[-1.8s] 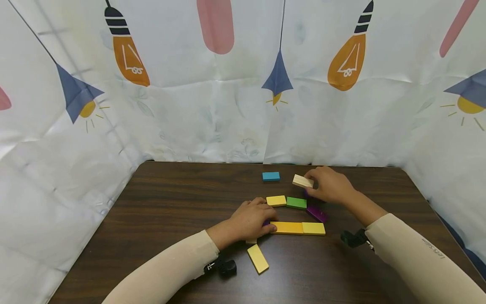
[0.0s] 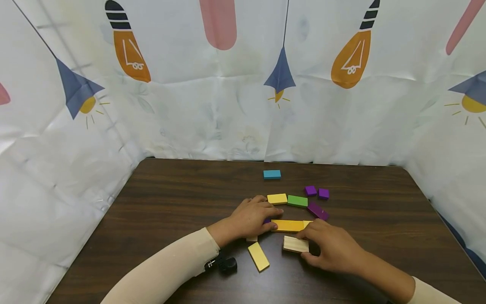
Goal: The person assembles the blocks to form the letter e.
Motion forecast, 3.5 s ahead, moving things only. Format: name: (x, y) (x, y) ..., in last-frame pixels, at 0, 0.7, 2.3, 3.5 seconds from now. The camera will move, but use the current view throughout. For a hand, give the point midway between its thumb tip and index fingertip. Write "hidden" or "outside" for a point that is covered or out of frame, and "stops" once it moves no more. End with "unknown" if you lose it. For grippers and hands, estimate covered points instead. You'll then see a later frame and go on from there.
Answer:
natural wood rectangular block: (296, 245) (289, 259) (282, 274) (281, 276)
right hand: (289, 250) (281, 266) (274, 284) (279, 205)

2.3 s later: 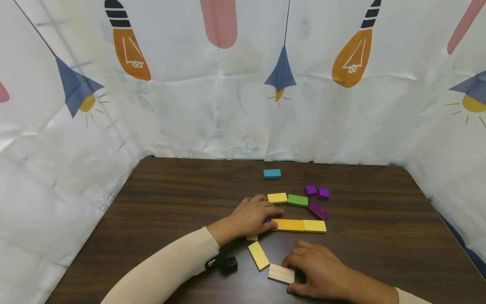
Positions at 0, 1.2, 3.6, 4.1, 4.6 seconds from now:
blue rectangular block: (272, 173) (272, 173) hidden hidden (282, 179)
right hand: (274, 284) (280, 204) unknown

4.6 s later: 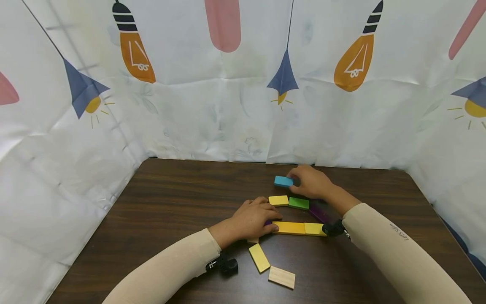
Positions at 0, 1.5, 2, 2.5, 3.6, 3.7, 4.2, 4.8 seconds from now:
blue rectangular block: (284, 182) (309, 217) (313, 231) (314, 246) (312, 270) (312, 272) (311, 279) (310, 280)
right hand: (278, 184) (307, 223) (311, 238) (312, 251) (309, 276) (308, 278) (306, 284) (305, 286)

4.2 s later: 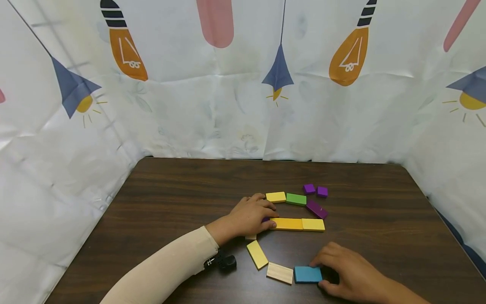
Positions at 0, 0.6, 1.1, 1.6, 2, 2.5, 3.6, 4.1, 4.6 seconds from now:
small purple square block: (322, 192) (322, 192) (322, 192) (322, 192) (322, 192) (322, 191) (331, 206) (331, 221) (331, 237)
right hand: (303, 280) (302, 282) (309, 244) (315, 206) (315, 196) (312, 194) (322, 210) (322, 226) (322, 241)

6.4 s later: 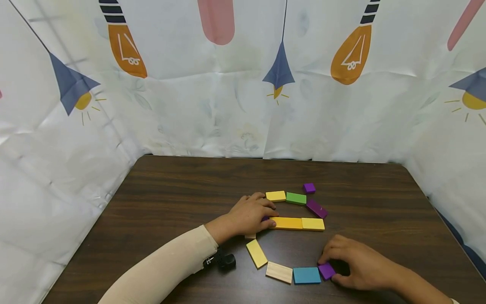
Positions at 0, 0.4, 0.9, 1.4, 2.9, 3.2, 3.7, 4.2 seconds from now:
small purple square block: (309, 187) (309, 187) (309, 187) (309, 187) (320, 196) (327, 203) (334, 218) (337, 243)
right hand: (316, 277) (314, 268) (314, 218) (307, 192) (310, 198) (317, 206) (325, 223) (325, 247)

